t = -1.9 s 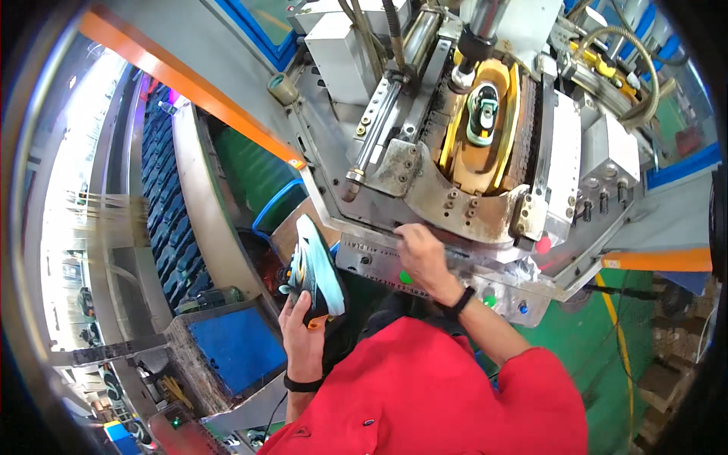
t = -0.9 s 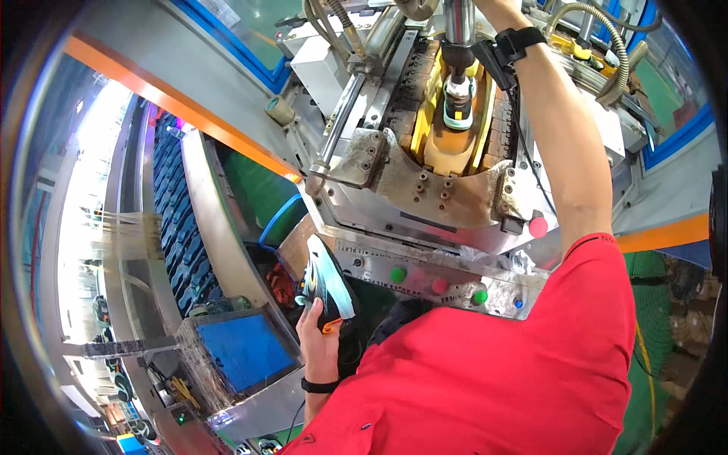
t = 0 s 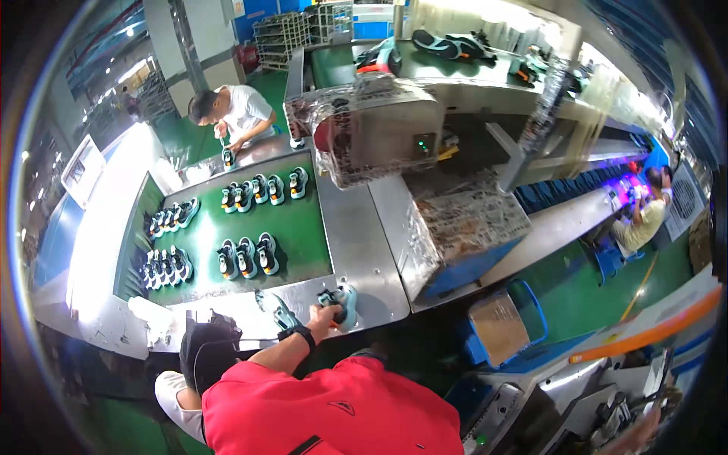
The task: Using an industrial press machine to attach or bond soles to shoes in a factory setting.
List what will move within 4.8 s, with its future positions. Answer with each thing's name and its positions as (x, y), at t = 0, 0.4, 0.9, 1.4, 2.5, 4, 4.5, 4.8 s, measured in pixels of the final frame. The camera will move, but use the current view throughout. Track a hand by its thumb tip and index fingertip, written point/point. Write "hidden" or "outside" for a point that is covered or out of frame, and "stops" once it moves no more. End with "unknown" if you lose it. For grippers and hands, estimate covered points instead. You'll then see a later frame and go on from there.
black and aqua sneaker: (340, 305) (305, 227) (316, 164) (310, 164) hidden hidden hidden hidden
black and aqua sneaker: (379, 57) (379, 57) (405, 57) (435, 50) outside outside outside outside
black and aqua sneaker: hidden hidden hidden hidden outside (564, 409) (547, 438) (537, 434)
left hand: (339, 307)/(335, 306) (312, 247)/(309, 248) (330, 183)/(320, 183) (362, 249)/(368, 255) outside (533, 388)/(538, 380) (527, 410)/(527, 407) (520, 403)/(518, 402)
right hand: (647, 409)/(658, 404) (459, 72)/(441, 49) (438, 65)/(417, 41) (458, 41)/(471, 32) outside outside (489, 422)/(493, 423) (485, 419)/(491, 421)

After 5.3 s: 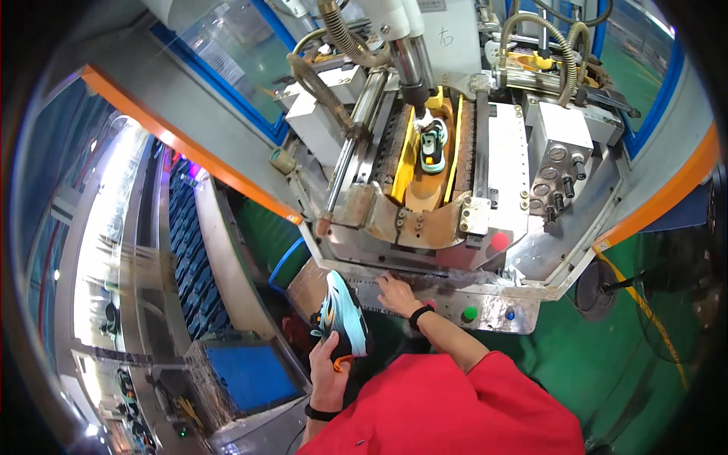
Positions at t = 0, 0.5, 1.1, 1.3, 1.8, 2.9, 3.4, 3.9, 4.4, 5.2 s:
black and aqua sneaker: (342, 318) (367, 305) (407, 303) (413, 307) (358, 341) (408, 315) (399, 308) (375, 330) (311, 414) outside
left hand: (333, 336)/(336, 329) (352, 322)/(347, 316) (386, 322)/(379, 314) (392, 324)/(385, 322) (356, 360)/(357, 342) (389, 329)/(387, 333) (379, 325)/(384, 326) (373, 353)/(374, 335) (317, 421)/(321, 415) outside

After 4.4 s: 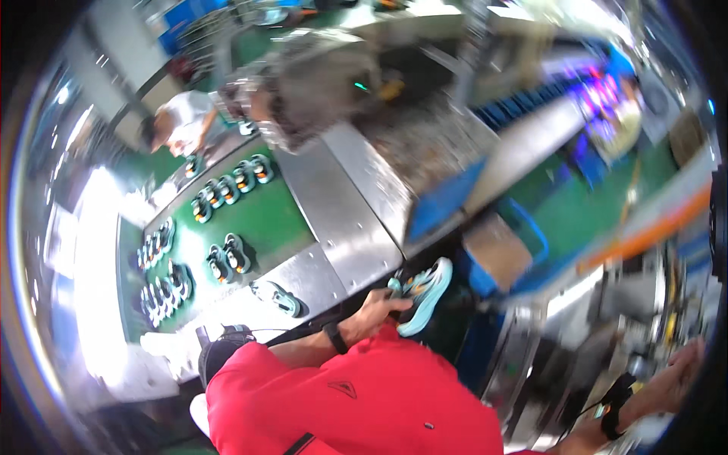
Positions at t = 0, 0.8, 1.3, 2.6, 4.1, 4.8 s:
black and aqua sneaker: (420, 296) (257, 245) (249, 241) stops
black and aqua sneaker: hidden (287, 17) outside outside (600, 403) hidden
black and aqua sneaker: hidden hidden hidden (601, 402) (482, 322) (313, 222)
left hand: (410, 302)/(411, 300) (268, 255)/(255, 252) (277, 235)/(256, 230) (589, 411)/(597, 393) (473, 322)/(470, 323) (313, 223)/(312, 228)

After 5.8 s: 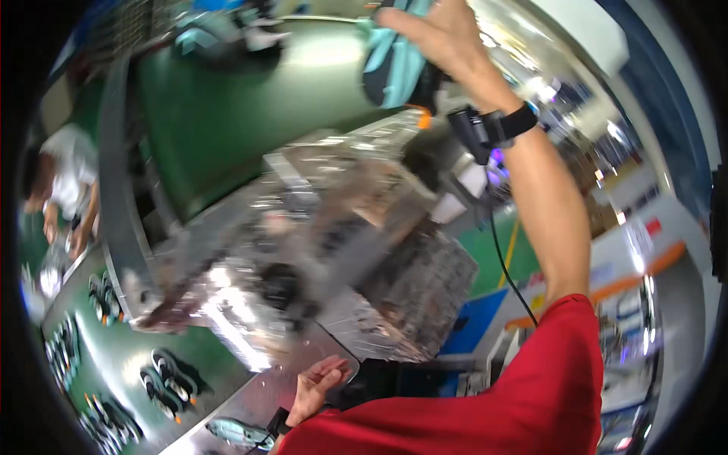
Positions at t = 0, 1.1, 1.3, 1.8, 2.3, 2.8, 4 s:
black and aqua sneaker: (398, 57) outside outside outside (535, 416) (551, 416) hidden
black and aqua sneaker: hidden outside outside (577, 423) (552, 394) (522, 415) (176, 257)
left hand: (337, 372)/(336, 356) (538, 448)/(536, 436) (538, 444)/(536, 431) (538, 420)/(537, 416) (531, 397)/(527, 385) (478, 417)/(474, 409) (171, 267)/(163, 265)
right hand: (393, 24)/outside outside outside outside (542, 412)/(544, 418) (489, 411)/(491, 407) (500, 333)/(500, 332)

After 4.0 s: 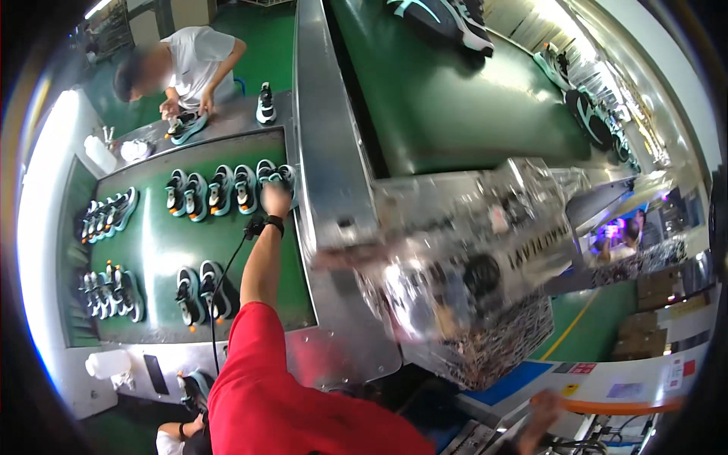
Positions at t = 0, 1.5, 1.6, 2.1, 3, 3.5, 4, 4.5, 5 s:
black and aqua sneaker: (430, 16) (499, 385) (510, 387) (531, 325) (539, 308) (554, 307) (573, 340) (524, 296) (516, 283)
black and aqua sneaker: (472, 25) (472, 25) (472, 25) (472, 25) (626, 226) (519, 333) (557, 370) (509, 300) (504, 294)
left hand: (274, 191)/(265, 185) (530, 436)/(541, 419) (529, 427)/(537, 406) (575, 323)/(579, 257) (590, 246)/(626, 192) (514, 323)/(531, 312) (479, 343)/(486, 321) (485, 348)/(486, 325) (483, 349)/(488, 326)
right hand: (536, 390)/(535, 390) (549, 440)/(582, 421) outside/(567, 426) (540, 376)/(560, 352) (544, 342)/(555, 338) (550, 348)/(562, 341) (570, 368)/(573, 363) (517, 310)/(517, 307) (531, 311)/(535, 298)

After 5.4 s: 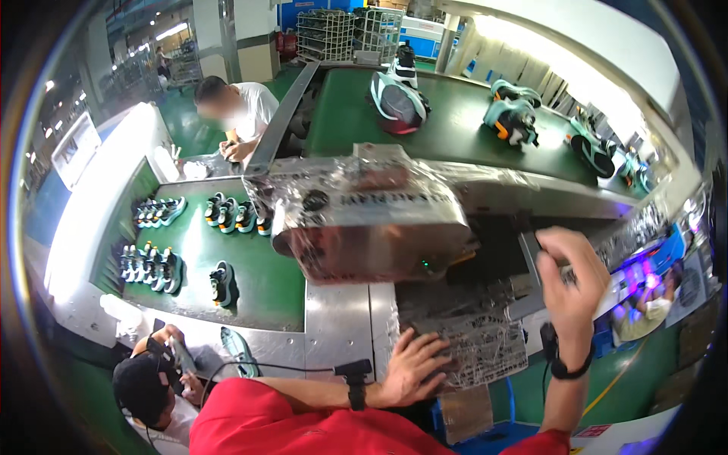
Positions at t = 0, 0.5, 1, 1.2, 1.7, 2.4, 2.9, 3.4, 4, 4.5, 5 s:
black and aqua sneaker: hidden hidden hidden hidden hidden hidden outside outside (272, 318) (246, 280) (246, 288)
black and aqua sneaker: (398, 102) (419, 91) (513, 453) outside hidden hidden hidden hidden hidden hidden hidden
black and aqua sneaker: (512, 121) (512, 121) (512, 121) (512, 121) (512, 121) (512, 121) (512, 121) (512, 121) (512, 121) (512, 121) (488, 116)
left hand: (442, 376)/(449, 356) (434, 388)/(440, 373) (477, 388)/(503, 413) outside unknown
right hand: (549, 253)/(549, 236) (414, 98)/(400, 73) outside/(599, 440) unknown

